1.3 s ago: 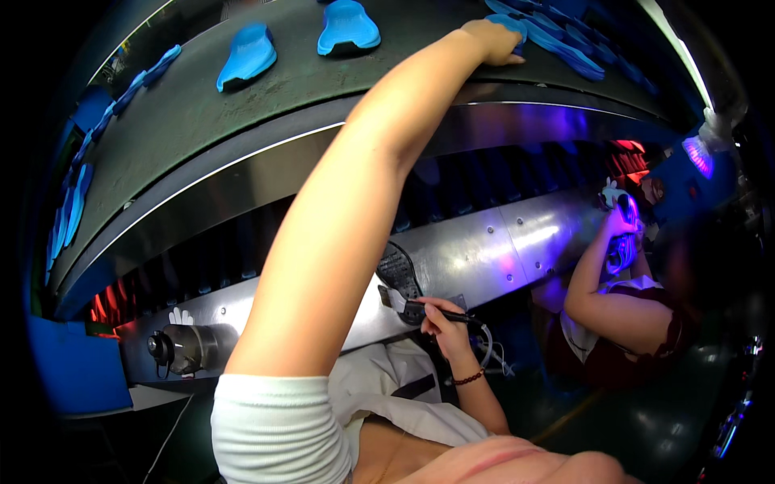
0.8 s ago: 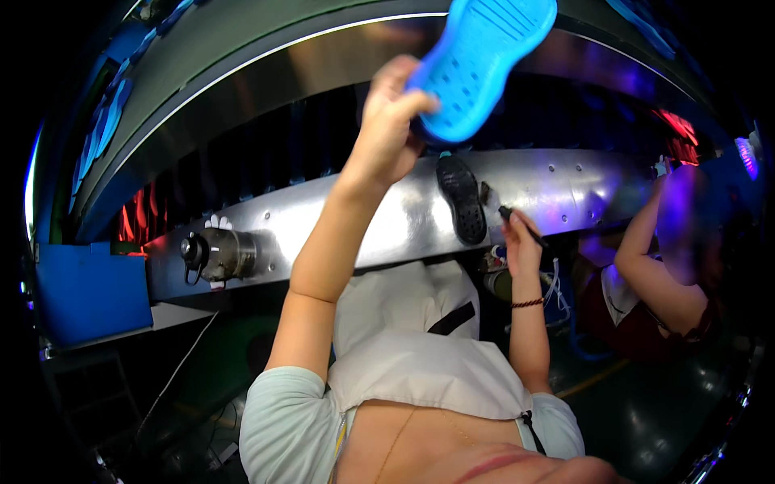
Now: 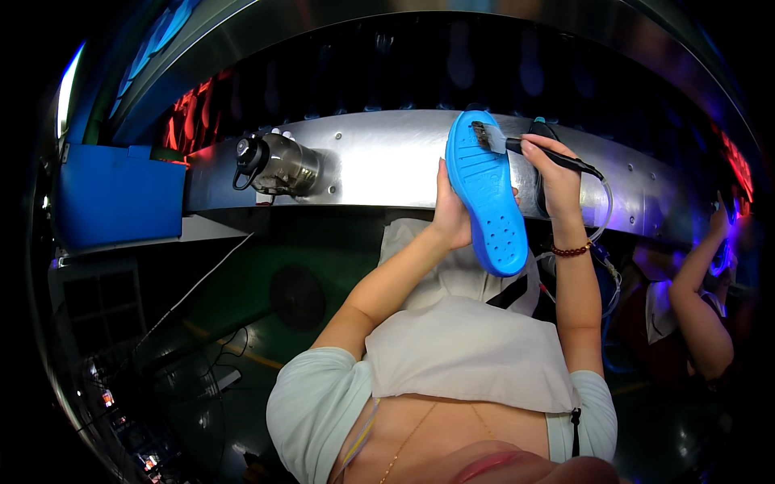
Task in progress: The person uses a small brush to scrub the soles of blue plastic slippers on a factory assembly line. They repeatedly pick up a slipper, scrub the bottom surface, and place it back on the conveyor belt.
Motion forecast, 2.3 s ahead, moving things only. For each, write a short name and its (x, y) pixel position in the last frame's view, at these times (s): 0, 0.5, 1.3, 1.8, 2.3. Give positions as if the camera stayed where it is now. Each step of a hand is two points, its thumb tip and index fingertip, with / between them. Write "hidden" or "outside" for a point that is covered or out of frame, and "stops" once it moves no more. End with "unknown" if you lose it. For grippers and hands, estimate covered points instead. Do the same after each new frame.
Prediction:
blue plastic slipper sole: (486, 194) (462, 185) (460, 158) (436, 132) (516, 131)
small black-handled brush: (535, 149) (529, 199) (537, 224) (538, 230) (544, 213)
left hand: (437, 161)/(505, 169) (410, 154)/(479, 158) (399, 145)/(483, 141) (365, 125)/(455, 104) (447, 135)/(489, 132)
right hand: (526, 146)/(523, 138) (514, 202)/(508, 192) (522, 234)/(513, 220) (526, 238)/(520, 225) (533, 221)/(527, 201)

